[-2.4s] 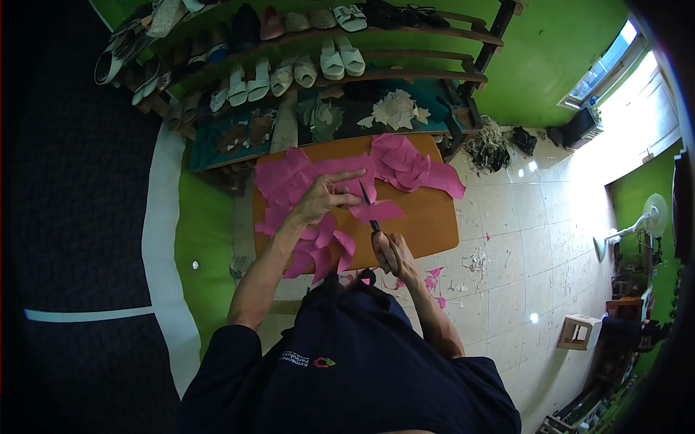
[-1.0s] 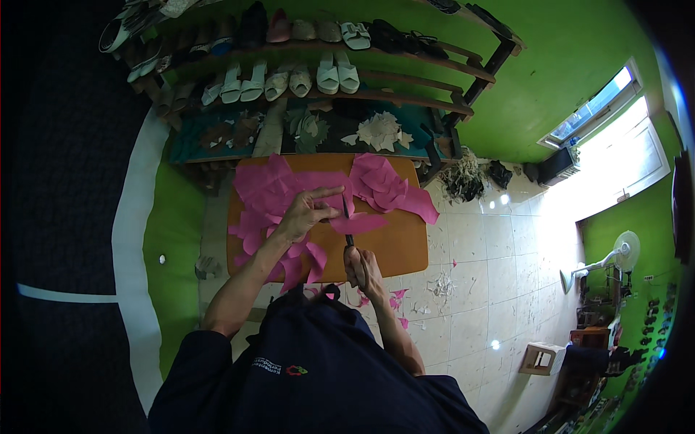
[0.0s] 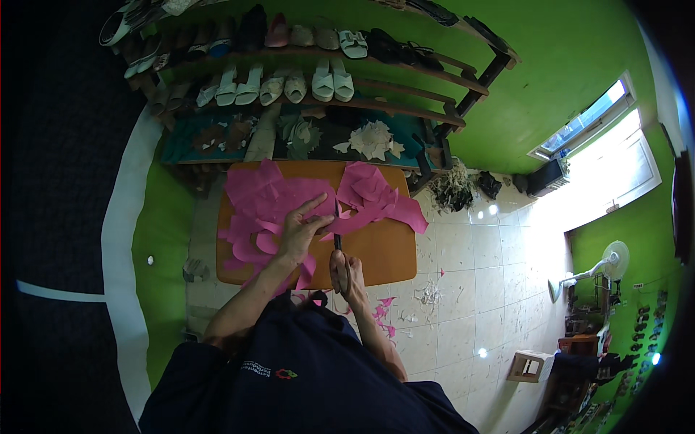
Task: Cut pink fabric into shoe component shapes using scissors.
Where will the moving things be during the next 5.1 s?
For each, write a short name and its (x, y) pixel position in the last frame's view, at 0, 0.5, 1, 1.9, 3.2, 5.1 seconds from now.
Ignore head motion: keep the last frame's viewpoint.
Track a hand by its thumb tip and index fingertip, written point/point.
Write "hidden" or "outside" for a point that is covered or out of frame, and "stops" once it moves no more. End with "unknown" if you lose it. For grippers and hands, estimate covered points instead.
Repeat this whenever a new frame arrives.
small pink fabric piece: (325, 212) (326, 213) (324, 224) (325, 224) (328, 226) (327, 212)
curved pink fabric offcut: (350, 225) (349, 226) (351, 235) (343, 241) (350, 246) (353, 227)
left hand: (330, 219)/(325, 196) (331, 220)/(325, 198) (330, 221)/(328, 206) (330, 222)/(328, 206) (332, 232)/(337, 216) (327, 216)/(328, 200)

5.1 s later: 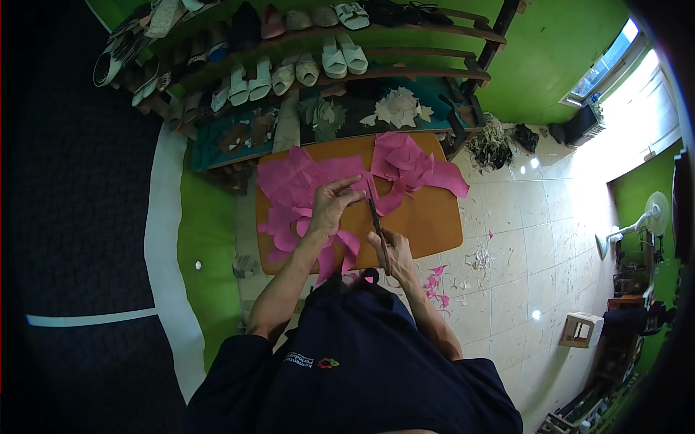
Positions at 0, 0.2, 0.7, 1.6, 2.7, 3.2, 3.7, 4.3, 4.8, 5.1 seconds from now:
small pink fabric piece: (359, 190) (360, 191) (356, 188) (362, 194) (358, 199) (354, 198) (357, 199) (354, 201) stops

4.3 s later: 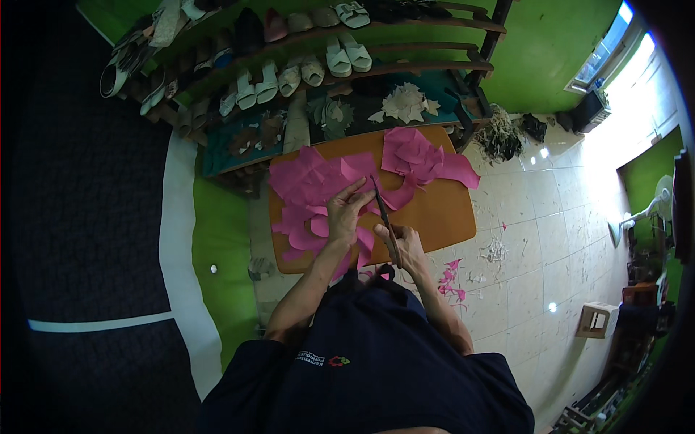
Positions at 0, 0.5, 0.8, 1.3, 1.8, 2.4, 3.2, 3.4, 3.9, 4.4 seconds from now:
large dark scissors: (387, 220) (386, 220) (386, 225) (386, 223) (387, 222) (398, 234) (443, 283) (447, 288) (445, 281) (442, 283)
small pink fabric piece: (366, 195) (365, 198) (362, 199) (364, 199) (369, 202) (380, 215) (405, 161) hidden hidden hidden
curved pink fabric offcut: (401, 196) (401, 196) (401, 196) (401, 196) (401, 196) (401, 196) (401, 196) (402, 193) (425, 238) hidden
left hand: (371, 195)/(364, 180) (371, 200)/(365, 183) (368, 198)/(361, 180) (372, 207)/(364, 185) (376, 208)/(370, 187) (385, 225)/(384, 202) (408, 175)/(410, 166) (390, 202)/(392, 198) (411, 250)/(413, 246) (354, 184)/(359, 173)
right hand: (377, 227)/(389, 243) (376, 227)/(392, 247) (376, 232)/(392, 250) (375, 232)/(393, 251) (382, 227)/(388, 244) (390, 240)/(398, 258) (437, 285)/(432, 306) (440, 289)/(433, 312) (437, 281)/(436, 300) (435, 285)/(432, 306)

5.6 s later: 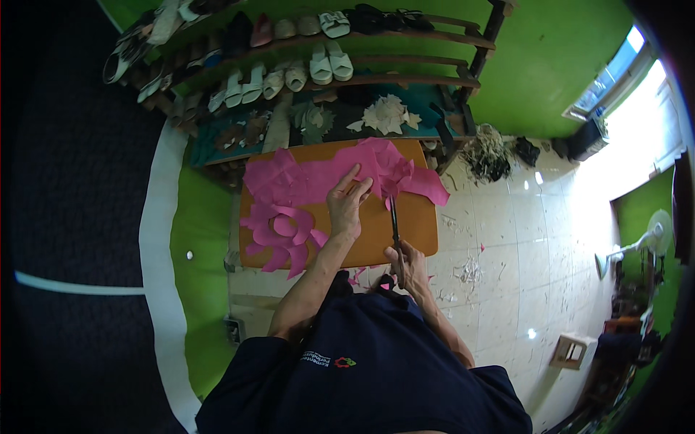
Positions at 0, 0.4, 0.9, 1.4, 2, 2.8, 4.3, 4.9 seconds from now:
large dark scissors: (396, 237) (388, 220) (377, 219) (364, 219) (352, 215) (349, 215) (345, 223) (346, 224)
pink fabric sheet: (364, 166) (357, 171) (347, 167) (332, 167) (322, 178) (318, 183) (316, 194) (313, 199)
left hand: (370, 183)/(358, 167) (370, 193)/(356, 169) (360, 190)/(349, 166) (347, 191)/(337, 166) (342, 200)/(333, 177) (334, 188)/(323, 169) (326, 191)/(317, 171) (327, 198)/(319, 174)
right hand: (385, 249)/(392, 257) (378, 233)/(390, 241) (367, 228)/(380, 242) (352, 229)/(366, 244) (341, 222)/(355, 239) (338, 224)/(353, 245) (335, 231)/(354, 249) (334, 233)/(356, 252)

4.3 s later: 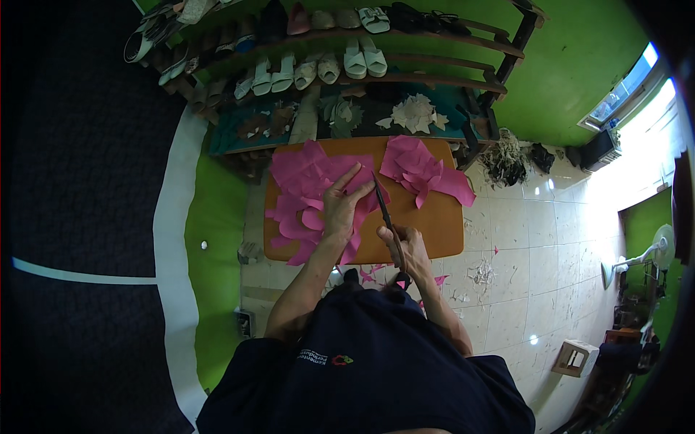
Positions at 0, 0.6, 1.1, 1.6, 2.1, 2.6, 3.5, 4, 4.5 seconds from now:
large dark scissors: (388, 220) (390, 220) (390, 219) (391, 224) (389, 224) (390, 229) (391, 231) (396, 243) (423, 235)
pink fabric sheet: (364, 189) (360, 194) (360, 193) (355, 193) (355, 196) (354, 200) (360, 204) (365, 220) (386, 249)
left hand: (371, 187)/(362, 166) (373, 194)/(365, 170) (375, 195)/(365, 168) (368, 194)/(360, 167) (370, 200)/(363, 170) (365, 203)/(360, 172) (371, 211)/(371, 181) (371, 227)/(377, 196) (389, 248)/(392, 213)
right hand: (380, 227)/(394, 246) (379, 229)/(397, 249) (379, 227)/(396, 246) (382, 235)/(402, 253) (379, 235)/(398, 251) (380, 241)/(400, 256) (381, 243)/(402, 258) (389, 255)/(405, 269) (404, 245)/(416, 253)

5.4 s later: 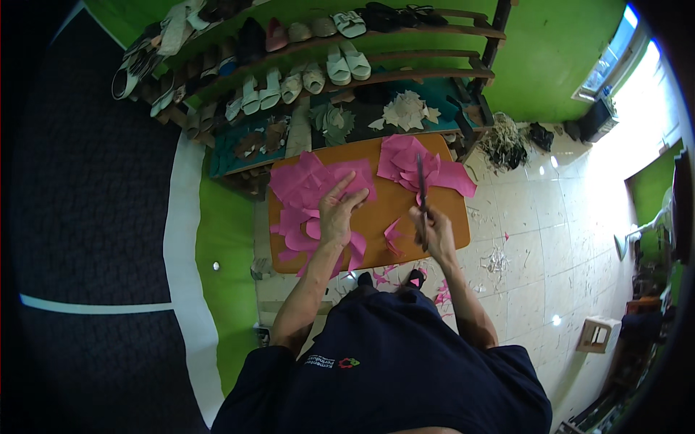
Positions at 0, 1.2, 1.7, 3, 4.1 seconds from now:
large dark scissors: (422, 202) (392, 218) (390, 211) (395, 218) (387, 224)
pink fabric sheet: (353, 183) (354, 167) (364, 169) (366, 170) (374, 185)
left hand: (369, 195)/(358, 175) (372, 184)/(357, 159) (378, 191)/(363, 162) (367, 201)/(364, 166) (360, 201)/(367, 177)
right hand: (412, 212)/(417, 220) (382, 225)/(396, 241) (379, 222)/(395, 238) (385, 232)/(407, 244) (387, 233)/(400, 253)

